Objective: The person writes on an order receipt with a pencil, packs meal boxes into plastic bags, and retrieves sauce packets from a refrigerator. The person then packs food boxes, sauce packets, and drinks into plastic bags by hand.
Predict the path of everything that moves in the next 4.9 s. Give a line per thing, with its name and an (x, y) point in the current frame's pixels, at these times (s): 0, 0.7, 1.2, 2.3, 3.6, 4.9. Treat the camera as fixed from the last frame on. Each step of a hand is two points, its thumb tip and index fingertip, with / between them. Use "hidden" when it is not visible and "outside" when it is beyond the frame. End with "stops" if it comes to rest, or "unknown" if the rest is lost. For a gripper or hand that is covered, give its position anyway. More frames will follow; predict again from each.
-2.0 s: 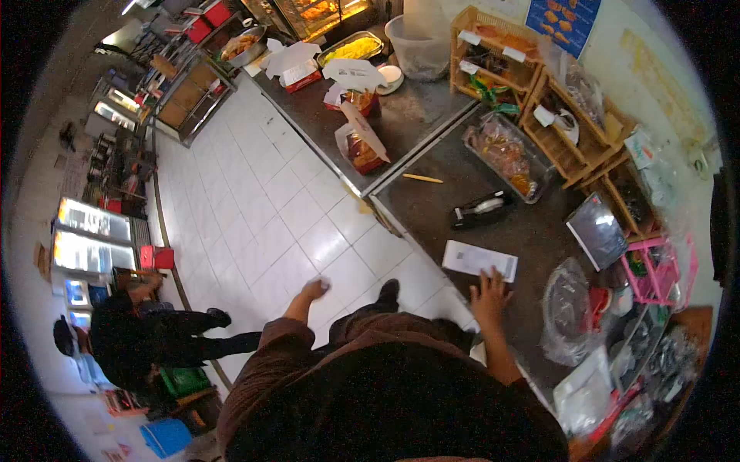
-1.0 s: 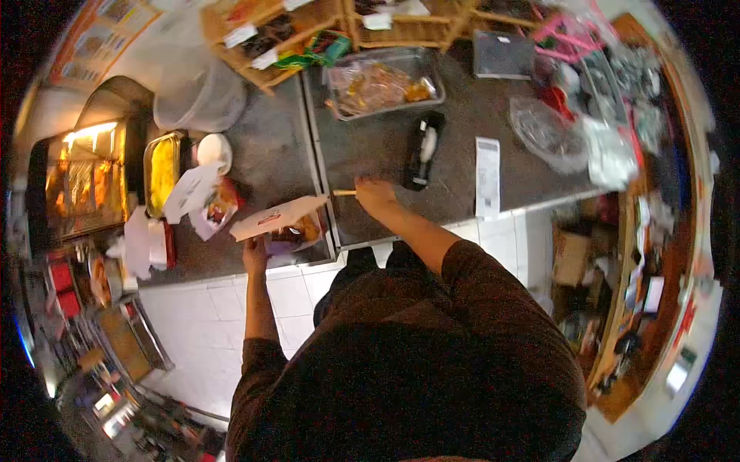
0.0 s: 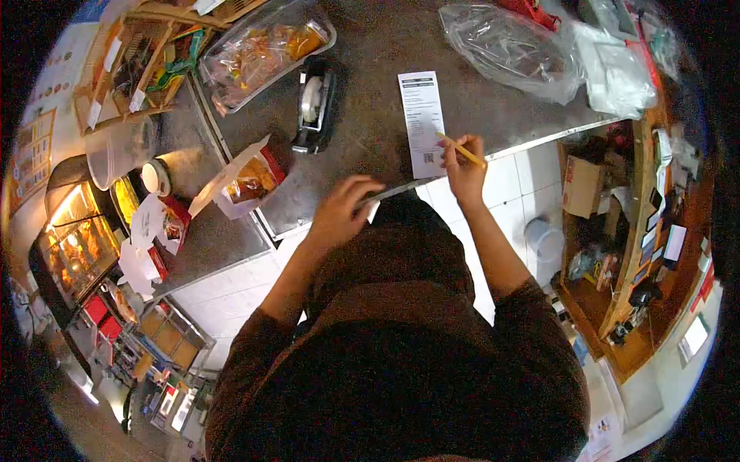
white order receipt: (423, 124) (423, 119) (424, 121) (402, 122) stops
yellow pencil: (464, 151) (444, 155) (449, 148) (465, 125) (433, 108) (433, 108)
red and white meal box: (245, 180) (245, 180) (245, 180) (245, 180) (252, 208) (269, 211)
left hand: (370, 203)/(376, 186) (414, 192)/(415, 164) (414, 191)/(418, 161) (399, 189)/(408, 163) (211, 209)/(223, 207) (278, 233)/(247, 195)
right hand: (449, 143)/(455, 143) (434, 141)/(439, 139) (437, 137)/(441, 133) (449, 121)/(451, 112) (255, 182)/(275, 168) (281, 235)/(260, 213)

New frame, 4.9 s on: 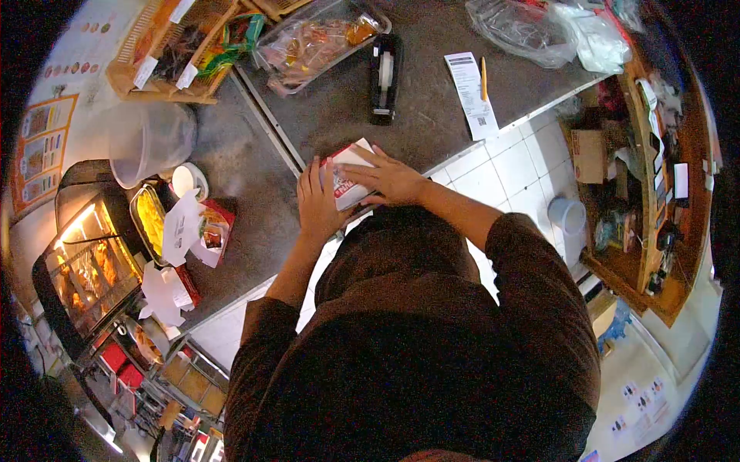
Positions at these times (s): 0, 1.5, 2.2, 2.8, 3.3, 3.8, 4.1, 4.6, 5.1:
red and white meal box: (351, 176) (353, 151) (432, 134) (462, 108) stops
red and white meal box: (205, 231) (205, 231) (210, 231) (297, 186) (303, 178) (302, 180) (313, 184) (318, 189) (314, 198)
left hand: (359, 203)/(329, 159) (348, 185)/(314, 154) (202, 243)/(182, 258) (252, 219)/(250, 209) (268, 208)/(260, 197) (279, 201)/(277, 193) (278, 193)/(281, 201) (278, 199)/(291, 212) (290, 217)/(276, 204)
right hand: (365, 201)/(344, 177) (370, 167)/(383, 164) (447, 159)/(431, 126) (325, 184)/(327, 167) (335, 162)/(338, 158) (316, 156)/(323, 143) (321, 156)/(333, 153) (340, 152)/(347, 161) (335, 177)/(345, 173)

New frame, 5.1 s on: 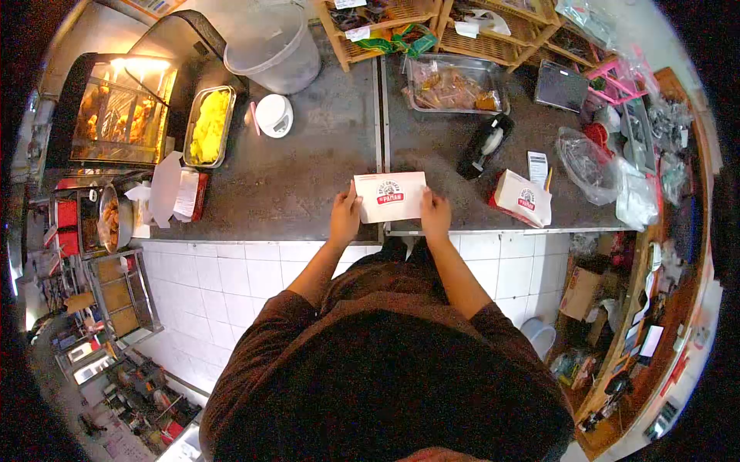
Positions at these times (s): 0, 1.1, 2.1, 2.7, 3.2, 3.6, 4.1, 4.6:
red and white meal box: (520, 198) (520, 198) (520, 198) (520, 198) (535, 207) (589, 149) (597, 171) (593, 185)
red and white meal box: (390, 196) (394, 200) (407, 192) (396, 178) (536, 180) (557, 202) (557, 202) (522, 195)
left hand: (360, 199)/(354, 181) (371, 218)/(377, 176) (400, 217)/(397, 176) (405, 207)/(401, 162) (554, 208)/(563, 163) (567, 112)/(556, 109) (597, 149)/(595, 151) (581, 143)/(580, 146)
right hand: (423, 189)/(426, 193) (401, 221)/(389, 189) (490, 148)/(474, 157) (463, 192)/(456, 204) (561, 211)/(577, 199) (611, 181)/(629, 151) (605, 173)/(608, 150) (523, 216)/(527, 173)

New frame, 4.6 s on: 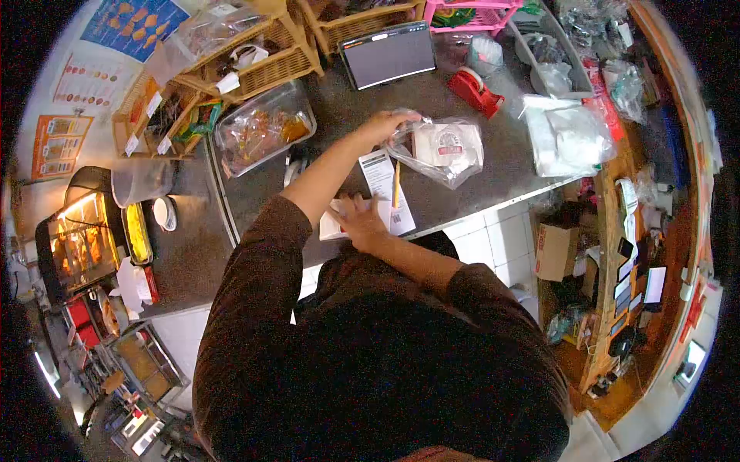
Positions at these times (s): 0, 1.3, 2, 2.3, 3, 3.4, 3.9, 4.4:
red and white meal box: (347, 218) (442, 138) (469, 137) stops
large clear plastic bag: (438, 149) (451, 142) (484, 133) (486, 134) (487, 135) (486, 135) (485, 137) (480, 138)
small clear wrapped packet: hidden hidden (563, 83) (557, 77) (596, 60) (418, 155) hidden hidden
left hand: (407, 121)/(414, 124) (401, 104)/(412, 113) (425, 114)/(432, 127) (436, 119)/(440, 129) (442, 110)/(446, 118) (432, 109)/(436, 116) (426, 124)/(439, 139) (427, 131)/(433, 141)
right hand: (347, 244)/(327, 202) (456, 151)/(439, 107) (563, 80)/(567, 76) (560, 75)/(561, 75) (600, 48)/(595, 51) (413, 154)/(409, 152) (531, 28)/(523, 26) (523, 25)/(522, 24)

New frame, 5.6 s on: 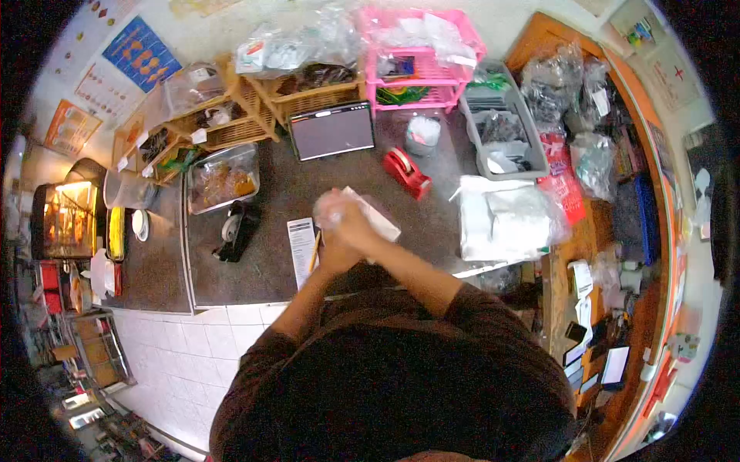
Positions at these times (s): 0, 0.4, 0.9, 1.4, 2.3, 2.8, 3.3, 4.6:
red and white meal box: (372, 219) (357, 230) (373, 133) (368, 217) (368, 219) (361, 209) stops
large clear plastic bag: (356, 219) (339, 229) (346, 140) (362, 226) (366, 226) (362, 228) (363, 226) (344, 231)
left hand: (364, 228)/(354, 204) (326, 196)/(323, 190) (347, 144)/(353, 113) (380, 228)/(364, 206) (365, 215)/(365, 214) (356, 214)/(358, 207) (356, 212)/(358, 207) (298, 226)/(283, 212)
right hand: (326, 217)/(317, 212) (391, 143)/(382, 127) (444, 182)/(440, 180) (437, 129)/(433, 130) (369, 233)/(367, 224) (373, 217)/(376, 217) (371, 219)/(374, 216) (415, 169)/(423, 173)

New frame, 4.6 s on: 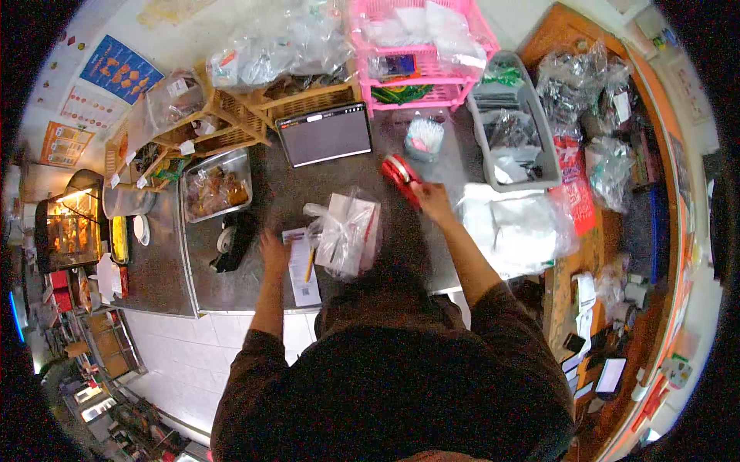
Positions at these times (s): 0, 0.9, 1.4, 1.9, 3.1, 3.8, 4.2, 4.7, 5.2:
white order receipt: (302, 267) (356, 247) (355, 255) stops
small clear plastic bag: hidden hidden (452, 24) (473, 22) (267, 293) (241, 310) (255, 286) (257, 308) (264, 304)
left hand: (293, 237)/(277, 223) (365, 254)/(345, 247) (284, 243)/(269, 230) (438, 22)/(416, 40) (257, 307)/(263, 292) (223, 301)/(223, 289) (239, 270)/(246, 268) (236, 278)/(244, 279) (251, 298)/(263, 302)
right hand: (413, 182)/(423, 185) (371, 210)/(377, 200) (452, 27)/(444, 11) (472, 44)/(473, 37) (273, 290)/(276, 284) (251, 301)/(251, 295) (268, 258)/(267, 253) (265, 277)/(263, 270) (264, 280)/(252, 248)

